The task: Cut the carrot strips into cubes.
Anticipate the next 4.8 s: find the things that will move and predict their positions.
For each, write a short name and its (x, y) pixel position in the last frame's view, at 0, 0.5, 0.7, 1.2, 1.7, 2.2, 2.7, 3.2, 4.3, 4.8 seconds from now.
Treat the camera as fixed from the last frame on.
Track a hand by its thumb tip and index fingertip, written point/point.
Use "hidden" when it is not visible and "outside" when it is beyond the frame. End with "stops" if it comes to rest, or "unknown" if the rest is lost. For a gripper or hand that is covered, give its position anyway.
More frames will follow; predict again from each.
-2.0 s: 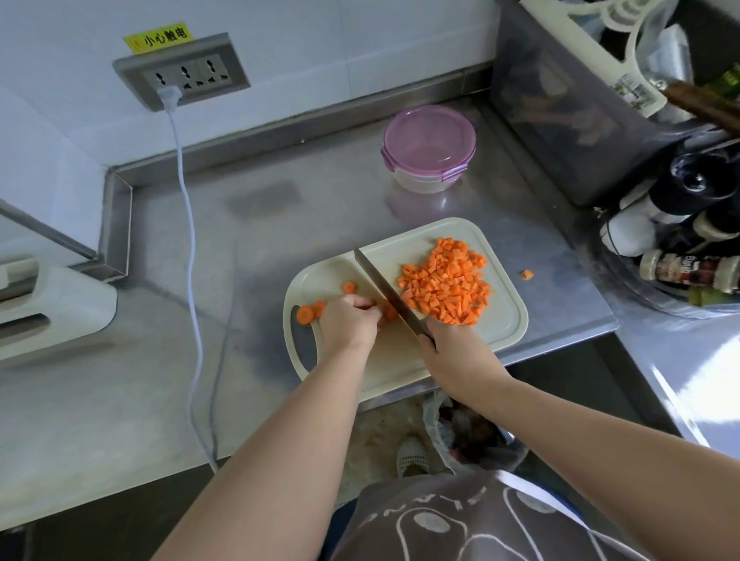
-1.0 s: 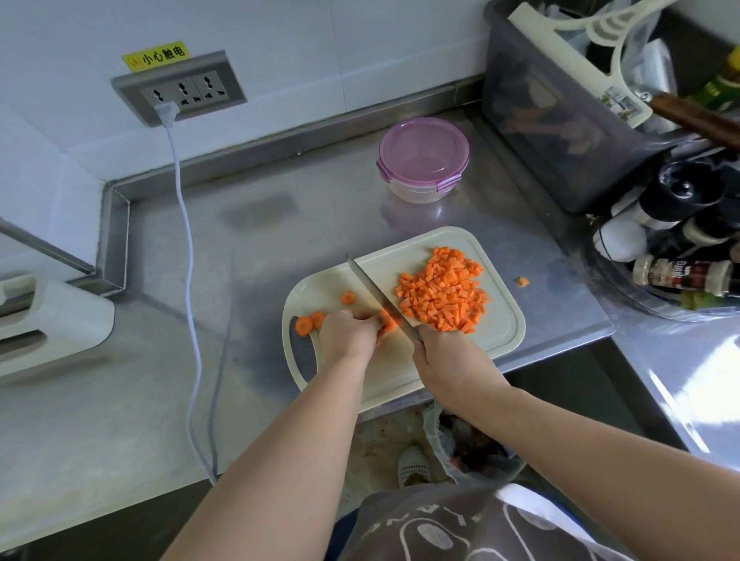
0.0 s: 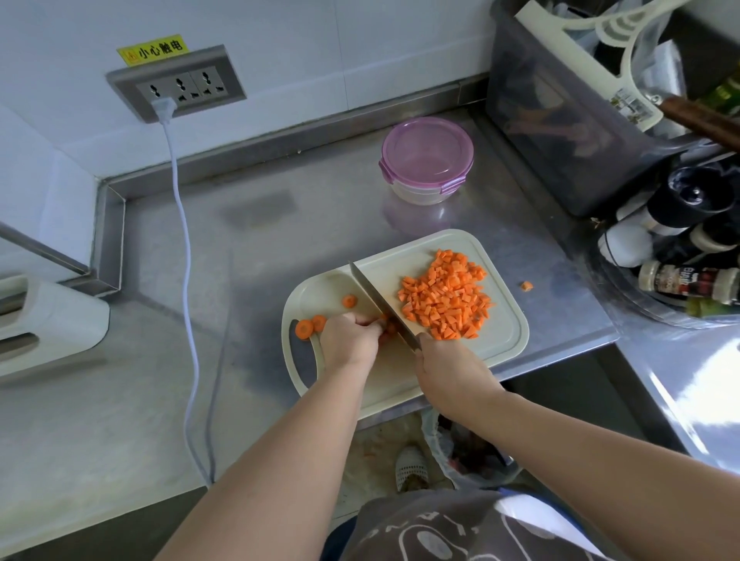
kitchen knife with black handle: (393, 317) (389, 318) (389, 318) (388, 319) (395, 340) (421, 368) (456, 360) (477, 284) (416, 328) (412, 324)
stack of carrot slices: (385, 327) (386, 328) (386, 329) (385, 331) (394, 333) (392, 349) (387, 345) (388, 345) (389, 335) (391, 329)
left hand: (383, 316)/(382, 321) (384, 324)/(390, 326) (384, 322)/(386, 326) (382, 323)/(381, 326) (281, 283)/(290, 284) (398, 357)/(405, 344) (385, 335)/(390, 331) (376, 330)/(403, 312) (391, 339)/(386, 326) (391, 333)/(391, 320)
right hand: (422, 351)/(417, 352) (419, 352)/(413, 350) (418, 352)/(412, 350) (422, 357)/(413, 349) (435, 358)/(420, 342) (473, 377)/(446, 358) (516, 354)/(485, 343) (524, 320)/(506, 291) (446, 354)/(448, 368) (439, 350)/(442, 362)

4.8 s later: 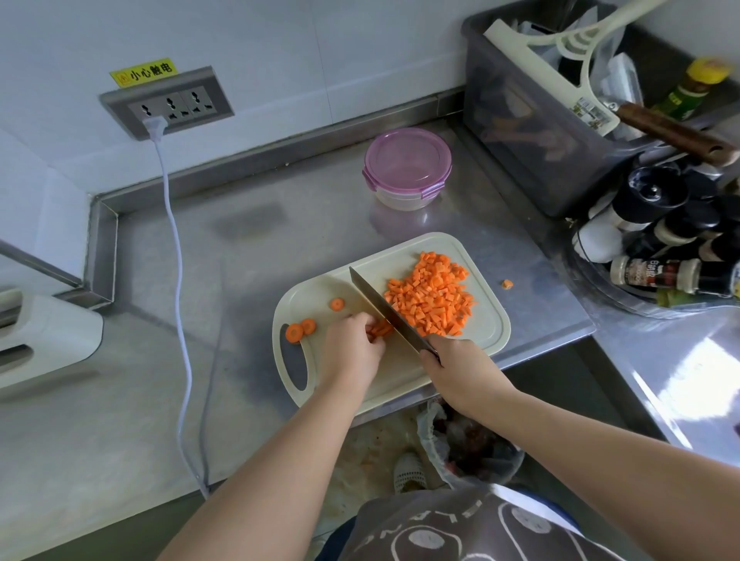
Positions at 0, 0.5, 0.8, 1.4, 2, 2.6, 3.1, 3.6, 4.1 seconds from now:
kitchen knife with black handle: (398, 323) (397, 321) (402, 317) (391, 325) (388, 323) (395, 320) (389, 322) (389, 321) (429, 290)
left hand: (379, 333)/(378, 321) (382, 330)/(377, 323) (382, 329)/(376, 318) (375, 329)/(371, 326) (378, 330)/(373, 330) (376, 324)/(372, 324) (375, 322)/(369, 324) (377, 325)/(371, 323) (377, 307)/(377, 298)
right hand: (424, 347)/(427, 359) (424, 345)/(426, 356) (425, 341)/(429, 357) (421, 353)/(416, 352) (422, 358)/(414, 351) (421, 346)/(418, 347) (422, 354)/(415, 352) (420, 348)/(415, 345) (454, 305)/(447, 294)

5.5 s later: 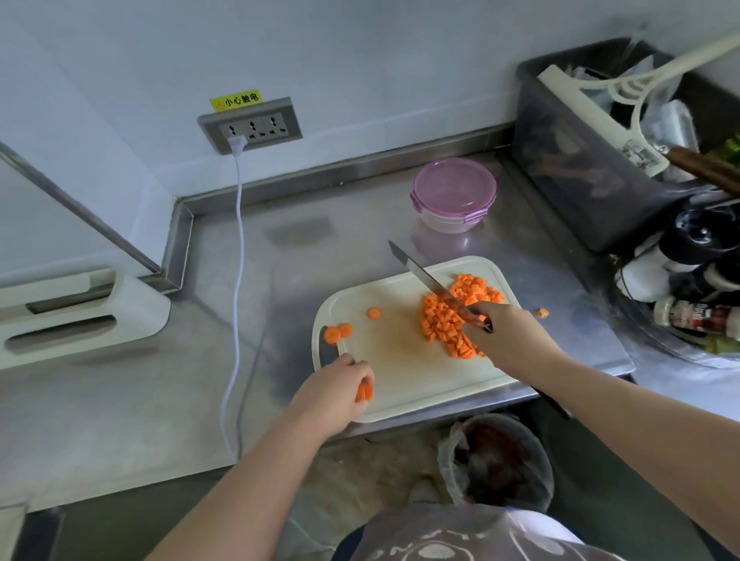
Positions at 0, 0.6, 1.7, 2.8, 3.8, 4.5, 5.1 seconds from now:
kitchen knife with black handle: (447, 296) (452, 302) (445, 310) (436, 326) (433, 335) (429, 339) (422, 336)
small stack of carrot rounds: (364, 391) (385, 360) (386, 360) (397, 349) (403, 349) (406, 340) (407, 339)
round carrot slice: (332, 334) (338, 334) (378, 360) hidden hidden hidden hidden
left hand: (364, 391)/(369, 380) (341, 334)/(344, 318) (388, 360)/(384, 353) (404, 355)/(401, 333) (399, 333)/(396, 327) (408, 345)/(397, 324) (408, 333)/(403, 330)
right hand: (465, 318)/(461, 309) (465, 324)/(461, 318) (458, 333)/(454, 340) (451, 348)/(447, 352) (443, 358)/(447, 367) (440, 364)/(442, 371) (441, 362)/(441, 375)

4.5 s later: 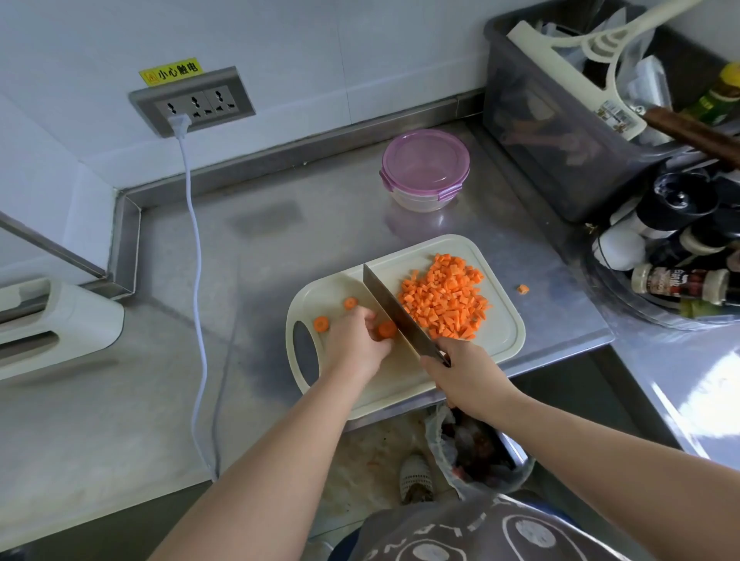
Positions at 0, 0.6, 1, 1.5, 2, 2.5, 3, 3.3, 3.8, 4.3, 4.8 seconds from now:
kitchen knife with black handle: (409, 327) (402, 325) (395, 321) (392, 323) (389, 322) (399, 311) (416, 375) (424, 381) (455, 306) (425, 316) (409, 321)
left hand: (388, 335)/(376, 313) (387, 321)/(382, 318) (381, 324)/(385, 327) (387, 325)/(383, 322) (381, 324)/(380, 321) (322, 301)/(326, 294) (393, 364)/(396, 344) (397, 368)/(400, 357) (374, 298)/(373, 282) (383, 299)/(373, 282) (376, 298)/(368, 292)
right hand: (423, 353)/(425, 360) (424, 351)/(424, 363) (423, 351)/(420, 353) (427, 363)/(418, 356) (425, 359)/(412, 342) (436, 337)/(419, 318) (474, 388)/(437, 363) (485, 390)/(448, 367) (486, 340)/(487, 358) (448, 344)/(451, 363) (436, 348)/(428, 343)

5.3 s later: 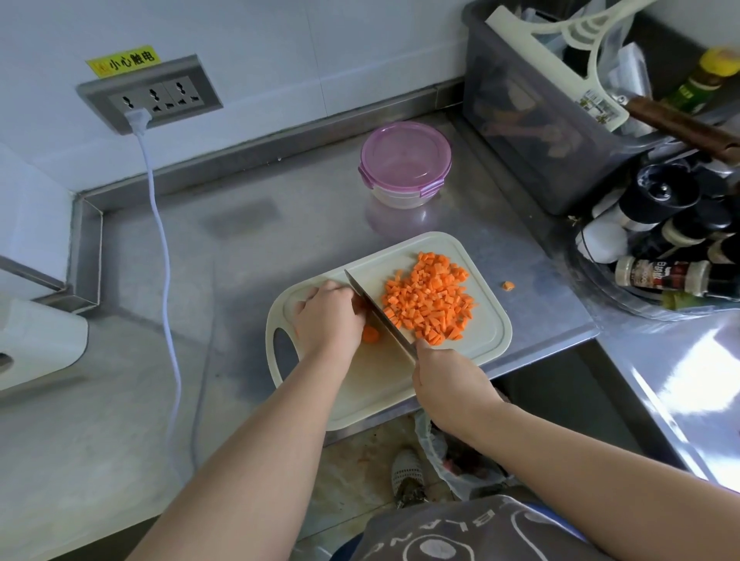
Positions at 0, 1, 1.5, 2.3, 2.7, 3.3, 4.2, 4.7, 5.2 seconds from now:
kitchen knife with black handle: (391, 327) (454, 315) (459, 292) (426, 310) (393, 336) (384, 323) (379, 324) (379, 326) (387, 321)
left hand: (357, 301)/(348, 298) (376, 275)/(406, 293) (354, 318)/(375, 299) (367, 340)/(348, 313) (364, 342)/(361, 343) (374, 331)/(368, 334) (374, 331)/(367, 334) (373, 330)/(366, 331) (334, 316)/(340, 318)
right hand: (421, 357)/(415, 349) (498, 332)/(482, 316) (498, 303)/(479, 288) (460, 337)/(451, 344) (417, 359)/(419, 378) (407, 347)/(411, 362) (407, 351)/(406, 357) (416, 363)/(407, 358) (426, 350)/(410, 333)

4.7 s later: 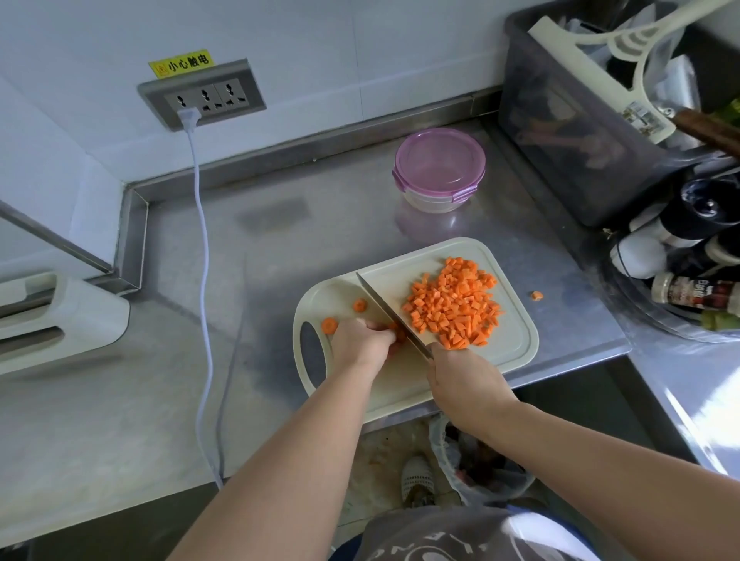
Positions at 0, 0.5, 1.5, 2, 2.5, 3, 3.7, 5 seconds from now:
kitchen knife with black handle: (404, 327) (413, 323) (434, 371) (493, 282) (484, 270) (492, 266) (481, 281) (441, 342)
small stack of carrot rounds: (395, 333) (401, 332) (401, 332) (401, 332) (401, 332) hidden hidden (414, 343)
left hand: (398, 331)/(391, 331) (361, 314)/(367, 316) (393, 342)/(407, 336) (401, 349)/(409, 340) (392, 305)/(391, 299) (402, 315)/(398, 306) (412, 352)/(417, 342) (421, 342)/(413, 340)
right hand: (438, 366)/(430, 361) (450, 353)/(435, 336) (497, 392)/(469, 370) (521, 311)/(506, 291) (511, 299)/(499, 279) (521, 298)/(506, 278) (505, 310)/(492, 291) (471, 371)/(463, 374)

